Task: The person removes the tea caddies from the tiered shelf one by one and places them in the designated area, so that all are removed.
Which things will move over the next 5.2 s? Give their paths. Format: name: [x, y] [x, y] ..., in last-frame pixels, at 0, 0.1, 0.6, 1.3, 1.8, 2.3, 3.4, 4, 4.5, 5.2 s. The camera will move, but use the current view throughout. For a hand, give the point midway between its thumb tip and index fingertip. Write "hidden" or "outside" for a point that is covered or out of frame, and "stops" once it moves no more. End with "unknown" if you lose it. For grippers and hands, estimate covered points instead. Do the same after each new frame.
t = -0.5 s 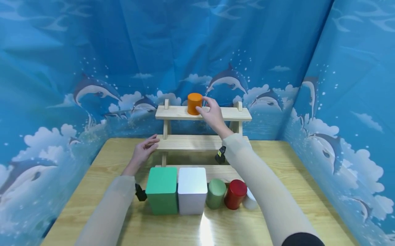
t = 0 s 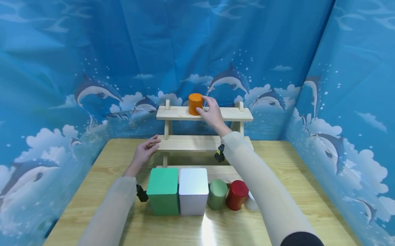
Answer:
orange cylindrical tea caddy: [196, 104] [195, 104] [196, 104] [196, 108] [195, 111] [198, 113] [210, 121] [214, 126] [219, 131] [229, 136]
right hand: [198, 102] [198, 102] [196, 101] [196, 103] [195, 107] [199, 109] [212, 117] [217, 122] [223, 127] [234, 132]

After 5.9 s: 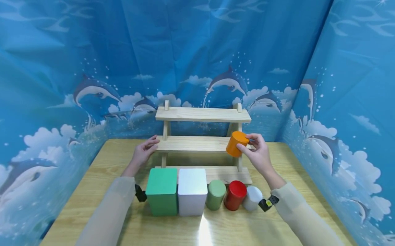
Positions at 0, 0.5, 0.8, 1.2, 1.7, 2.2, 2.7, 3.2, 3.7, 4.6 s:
orange cylindrical tea caddy: [237, 144] [243, 150] [247, 153] [253, 157] [261, 164] [268, 169] [273, 178] [273, 186] [270, 192] [269, 194]
right hand: [242, 141] [249, 147] [253, 151] [259, 156] [268, 162] [274, 168] [279, 177] [278, 185] [275, 192] [272, 196]

